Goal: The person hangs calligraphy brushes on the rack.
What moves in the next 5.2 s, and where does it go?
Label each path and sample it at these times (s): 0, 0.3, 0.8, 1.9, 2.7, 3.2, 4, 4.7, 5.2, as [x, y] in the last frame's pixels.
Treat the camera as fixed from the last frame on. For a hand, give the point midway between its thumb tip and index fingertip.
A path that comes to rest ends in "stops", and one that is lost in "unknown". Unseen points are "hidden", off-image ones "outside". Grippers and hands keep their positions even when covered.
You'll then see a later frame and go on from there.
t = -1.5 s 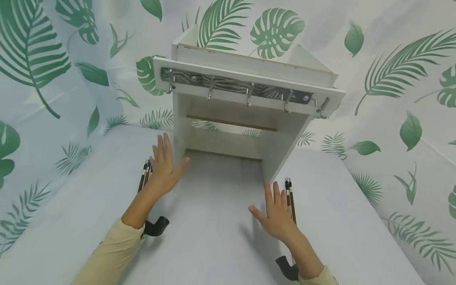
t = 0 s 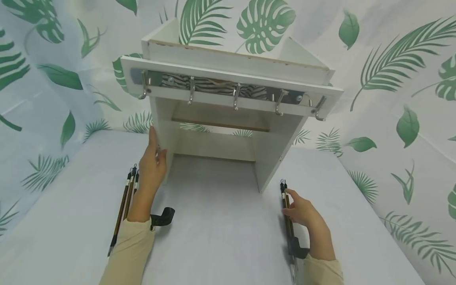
brown calligraphy brush with black ends: [288, 225] [285, 225] [284, 224] [298, 200] [307, 189] [305, 190] [302, 191] stops
right hand: [292, 200] [288, 203] [288, 203] [312, 172] [322, 173] [320, 174] [316, 171] stops

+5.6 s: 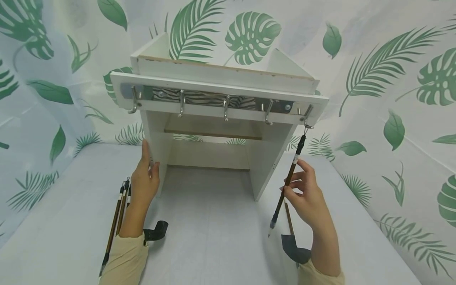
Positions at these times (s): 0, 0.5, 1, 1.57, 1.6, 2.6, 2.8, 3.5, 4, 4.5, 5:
brown calligraphy brush with black ends: [287, 183] [287, 173] [283, 167] stops
slim brown calligraphy brush with red-marked label: [290, 222] [290, 222] [290, 222] [290, 222] [290, 222] [291, 222] [290, 222] [294, 213] [294, 200] [296, 193] [298, 187]
right hand: [297, 173] [291, 173] [296, 175] [303, 201] [303, 203] [297, 212] [297, 211] [299, 196] [302, 187] [309, 179] [310, 174]

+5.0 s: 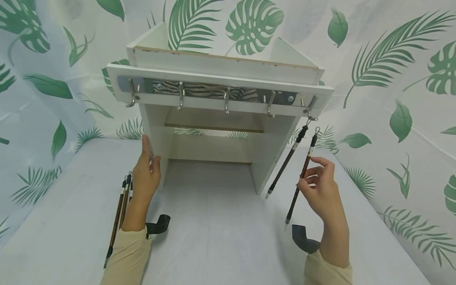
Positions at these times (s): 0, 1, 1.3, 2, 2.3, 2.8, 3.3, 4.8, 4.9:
slim brown calligraphy brush with red-marked label: [301, 181] [273, 174] [270, 174] [269, 175] [269, 175] [267, 172] [260, 167] [253, 158] [253, 158]
right hand: [313, 168] [284, 165] [280, 165] [278, 164] [278, 164] [276, 163] [270, 161] [312, 154] [312, 153]

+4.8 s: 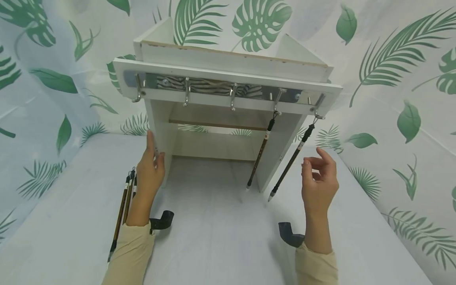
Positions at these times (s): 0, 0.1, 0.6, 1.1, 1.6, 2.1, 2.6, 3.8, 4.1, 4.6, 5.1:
reddish-brown calligraphy brush: [120, 218] [120, 218] [120, 218] [120, 218] [120, 218] [114, 224] [113, 221] [111, 179] [116, 170] [121, 167] [124, 169]
left hand: [165, 142] [165, 142] [164, 142] [162, 142] [141, 158] [128, 198] [125, 204] [118, 163] [121, 158] [127, 158] [132, 158]
right hand: [318, 153] [318, 153] [317, 135] [295, 135] [291, 137] stops

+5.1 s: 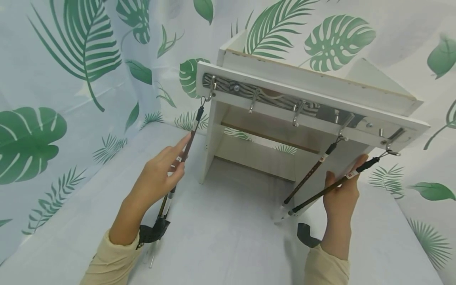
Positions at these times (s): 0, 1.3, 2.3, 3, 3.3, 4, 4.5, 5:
reddish-brown calligraphy brush: [183, 159] [184, 159] [194, 151] [205, 144] stops
left hand: [194, 151] [195, 152] [199, 152] [192, 151] [190, 155] [180, 183] [177, 185] [176, 186]

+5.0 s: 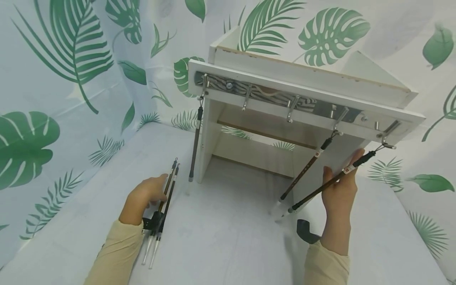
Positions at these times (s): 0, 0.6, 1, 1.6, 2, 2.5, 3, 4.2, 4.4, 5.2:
golden-brown calligraphy brush: [160, 207] [159, 200] [157, 187] [161, 167] [170, 164] [179, 163] [194, 167] [219, 167] [217, 167] [210, 168]
left hand: [174, 186] [174, 187] [170, 177] [172, 158] [180, 156] [188, 158] [203, 165] [224, 165] [223, 165] [218, 165]

